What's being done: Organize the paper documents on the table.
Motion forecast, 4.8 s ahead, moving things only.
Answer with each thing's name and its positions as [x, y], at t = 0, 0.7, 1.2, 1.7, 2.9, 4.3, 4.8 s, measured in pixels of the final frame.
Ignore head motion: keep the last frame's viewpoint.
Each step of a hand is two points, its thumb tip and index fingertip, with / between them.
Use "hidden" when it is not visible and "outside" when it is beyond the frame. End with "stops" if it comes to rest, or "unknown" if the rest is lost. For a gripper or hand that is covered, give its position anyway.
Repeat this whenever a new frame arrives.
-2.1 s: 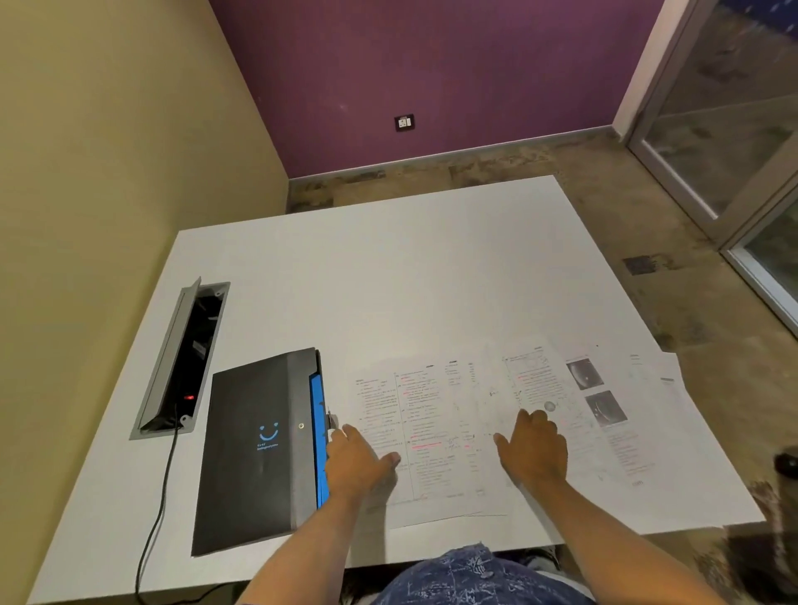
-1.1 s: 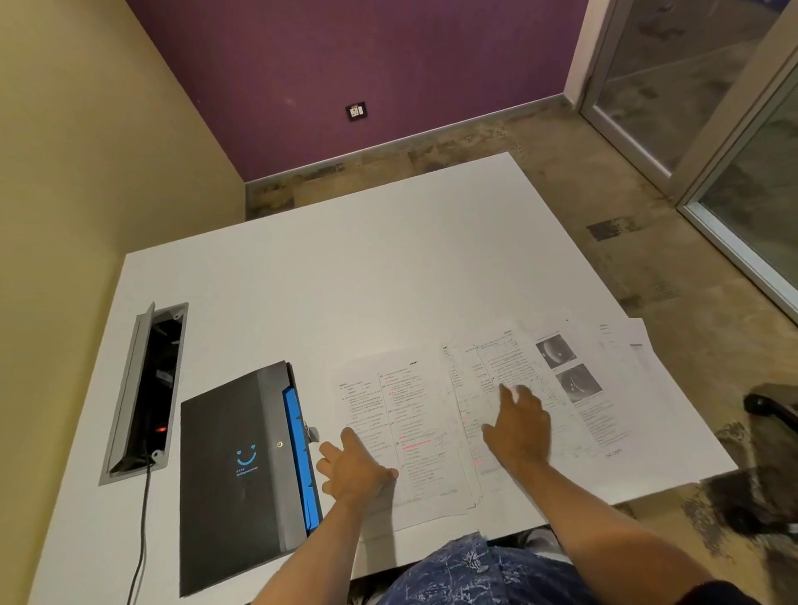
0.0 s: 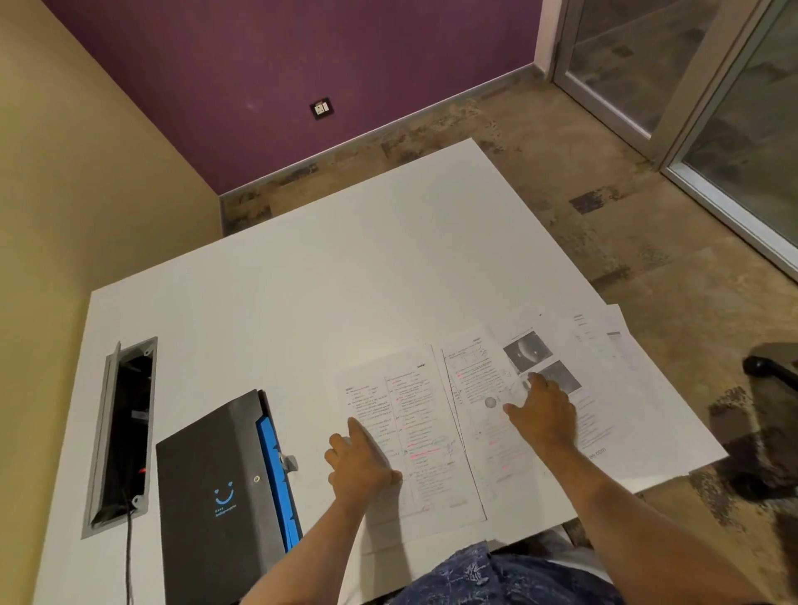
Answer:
printed paper with four photos: [567, 389] [567, 389] [536, 398] [529, 410] [532, 335] [417, 444] [417, 444]
printed paper with red notes: [407, 443] [416, 447] [426, 452] [426, 449] [411, 443] hidden hidden
printed paper with round diagram: [493, 405] [480, 434] hidden hidden hidden hidden hidden
left hand: [406, 476]/[351, 421] [406, 460]/[359, 434] [406, 470]/[367, 446] [408, 473]/[365, 445] [403, 486]/[376, 449] [385, 487]/[360, 430] [387, 487]/[360, 430]
right hand: [504, 405]/[531, 382] [473, 403]/[468, 412] [473, 411]/[479, 377] [566, 407]/[609, 379] [562, 346]/[563, 335] [540, 403]/[610, 390] [551, 408]/[609, 401]

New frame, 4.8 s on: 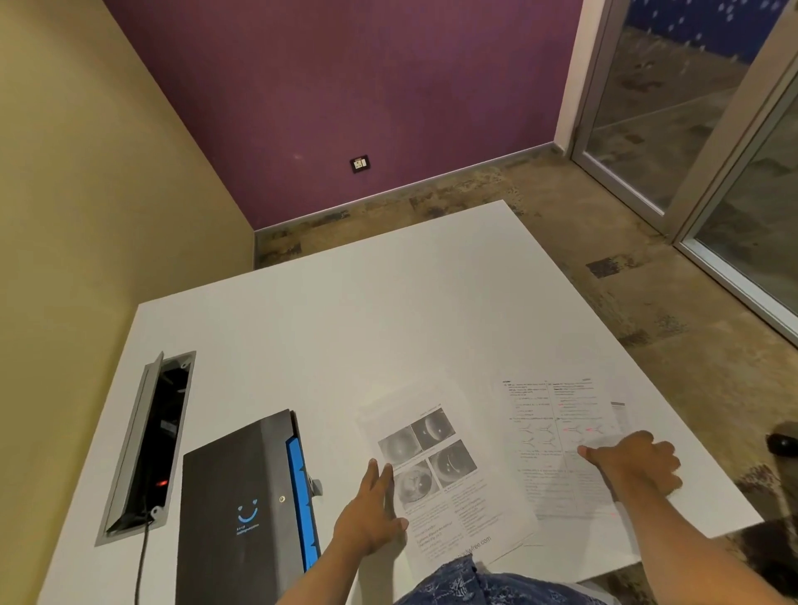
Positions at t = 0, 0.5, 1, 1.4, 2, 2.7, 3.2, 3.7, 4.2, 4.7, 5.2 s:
printed papers with zigzag diagrams: [567, 445] [570, 444] [538, 377] [461, 452] [456, 476] [450, 477] [449, 480] [449, 481] [448, 478] [437, 456] [432, 410]
left hand: [413, 520]/[388, 459] [411, 522]/[388, 460] [406, 517]/[387, 460] [407, 516]/[384, 458] [413, 529]/[384, 462] [418, 473]/[393, 478] [417, 473]/[395, 480] [414, 478]/[395, 488] [416, 480]/[395, 484] [404, 450]/[383, 440] [415, 410]/[404, 381]
right hand: [581, 454]/[639, 454] [590, 446]/[614, 446] [572, 361]/[582, 350] [493, 421]/[498, 411] [507, 451]/[492, 433] [471, 452]/[491, 443] [466, 469]/[480, 461] [472, 470]/[477, 463] [460, 475]/[456, 456] [453, 448]/[447, 433] [460, 411]/[459, 393]

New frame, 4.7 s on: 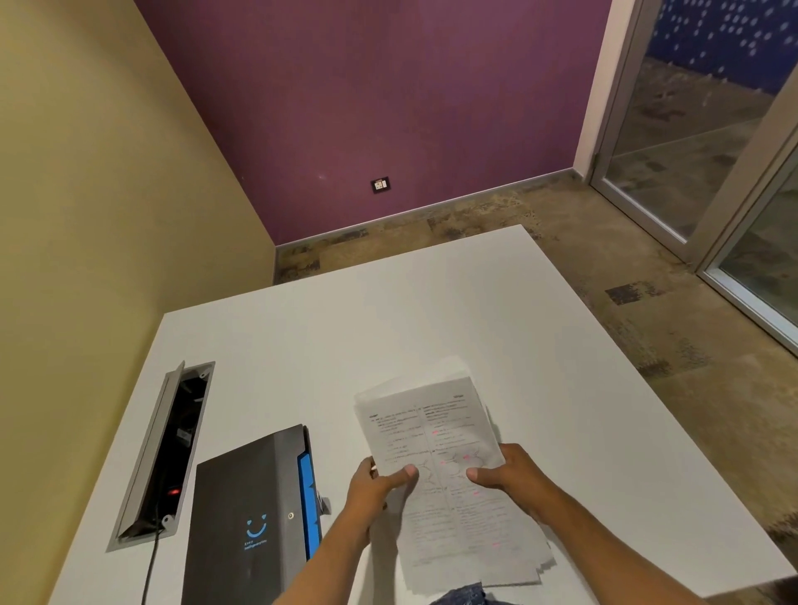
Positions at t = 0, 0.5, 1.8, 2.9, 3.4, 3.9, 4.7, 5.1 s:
printed papers with zigzag diagrams: [449, 480] [445, 435] [447, 441] [463, 481] [476, 488] [477, 493] [458, 489] [458, 489]
left hand: [415, 472]/[394, 461] [429, 432]/[418, 402] [419, 453]/[417, 449] [423, 498]/[420, 492] [435, 515]/[425, 517] [437, 520]/[425, 515] [395, 490]/[395, 485] [314, 504]/[321, 504]
right hand: [465, 473]/[459, 457] [473, 436]/[473, 417] [484, 446]/[481, 432] [495, 479]/[498, 451] [508, 488]/[512, 460] [510, 496]/[517, 471] [471, 474]/[477, 446] [375, 502]/[371, 480]

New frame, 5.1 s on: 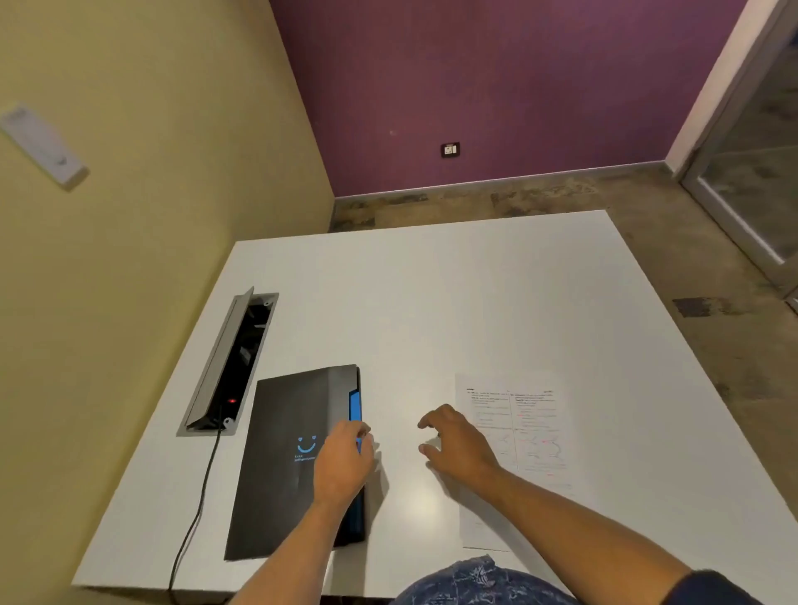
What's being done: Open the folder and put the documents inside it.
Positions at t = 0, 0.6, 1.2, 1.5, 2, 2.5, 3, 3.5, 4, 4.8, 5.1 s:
black and blue expanding folder: [299, 455] [299, 455] [291, 457] [292, 437] [326, 428] [376, 425] [388, 423] [398, 430] stops
printed papers with zigzag diagrams: [516, 449] [516, 449] [516, 449] [516, 449] [516, 449] [516, 449] [516, 449] [516, 449] [516, 449] [518, 461] [536, 438]
left hand: [366, 436]/[372, 437] [357, 474]/[308, 447] [335, 439]/[300, 441] [313, 392]/[285, 398] [328, 363]/[320, 370] [391, 379]/[373, 372] [343, 380]/[348, 385] [368, 382]/[366, 382] [379, 387]/[375, 385] stops
right hand: [422, 447]/[420, 427] [360, 458]/[386, 430] [358, 439]/[360, 444] [323, 413]/[330, 418] [358, 379]/[356, 387] [418, 376]/[412, 381] [465, 377]/[456, 382] [479, 380]/[481, 398] [519, 462]/[578, 459] [533, 458]/[550, 458] [556, 431]/[559, 423]

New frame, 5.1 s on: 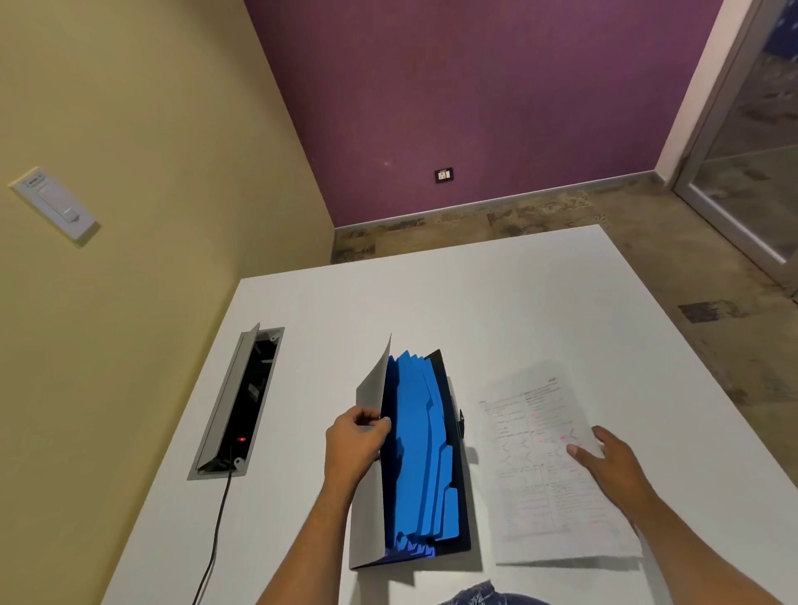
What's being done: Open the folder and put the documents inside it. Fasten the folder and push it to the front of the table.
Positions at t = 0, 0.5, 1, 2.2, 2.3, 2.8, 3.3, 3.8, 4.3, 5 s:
black and blue expanding folder: [411, 462] [401, 471] [390, 477] [387, 480] [387, 481] [382, 479] [413, 452] [425, 450] [427, 460] [413, 449]
printed papers with zigzag diagrams: [549, 462] [496, 381] [472, 451] [423, 427] [423, 424] [419, 423] [407, 444] [421, 435] [433, 450] [432, 455]
left hand: [387, 418]/[382, 417] [389, 422]/[383, 420] [385, 425]/[381, 425] [374, 414]/[376, 415] [374, 413]/[372, 407] [376, 409]/[375, 409] [380, 408]/[387, 416] [396, 401]/[396, 405] [415, 411]/[410, 411] [409, 424]/[393, 421]
right hand: [569, 452]/[572, 443] [534, 372]/[539, 356] [488, 408]/[491, 402] [439, 373]/[436, 358] [439, 374]/[436, 355] [433, 377]/[433, 358] [418, 438]/[412, 389] [435, 416]/[451, 369] [463, 423]/[469, 403] [459, 412]/[450, 400]

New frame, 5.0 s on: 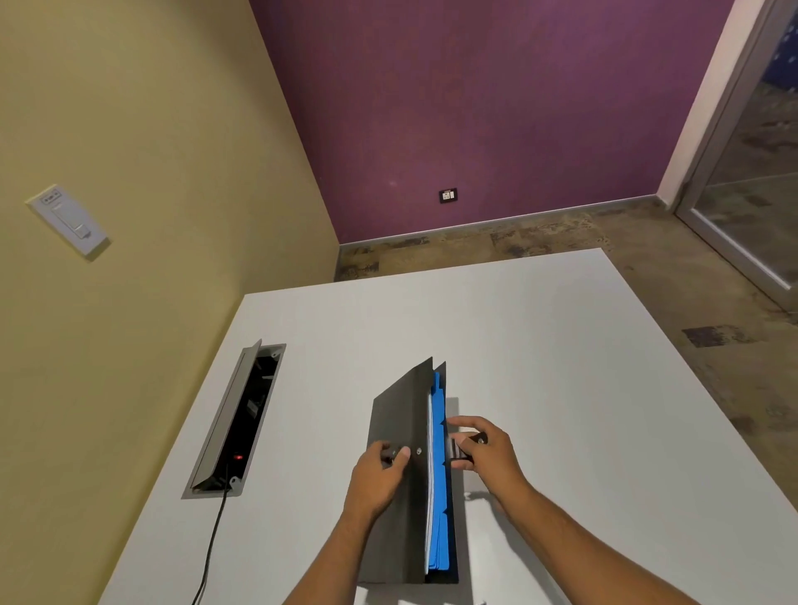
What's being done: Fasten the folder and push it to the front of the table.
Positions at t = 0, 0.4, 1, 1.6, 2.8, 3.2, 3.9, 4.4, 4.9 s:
black and blue expanding folder: [411, 474] [417, 478] [430, 485] [439, 498] [434, 472] [421, 459] [373, 369] [353, 335] [346, 324]
left hand: [408, 448]/[392, 443] [406, 477]/[373, 483] [411, 480]/[380, 487] [405, 482]/[385, 497] [378, 480]/[378, 475] [369, 474]/[369, 470] [334, 404]/[332, 394] [315, 387]/[311, 369] [304, 372]/[301, 361]
right hand: [459, 437]/[450, 424] [473, 449]/[468, 431] [465, 442]/[484, 420] [465, 465]/[473, 462] [467, 457]/[484, 426] [468, 459]/[474, 448] [416, 376]/[422, 377] [401, 366]/[405, 352] [384, 369]/[391, 356]

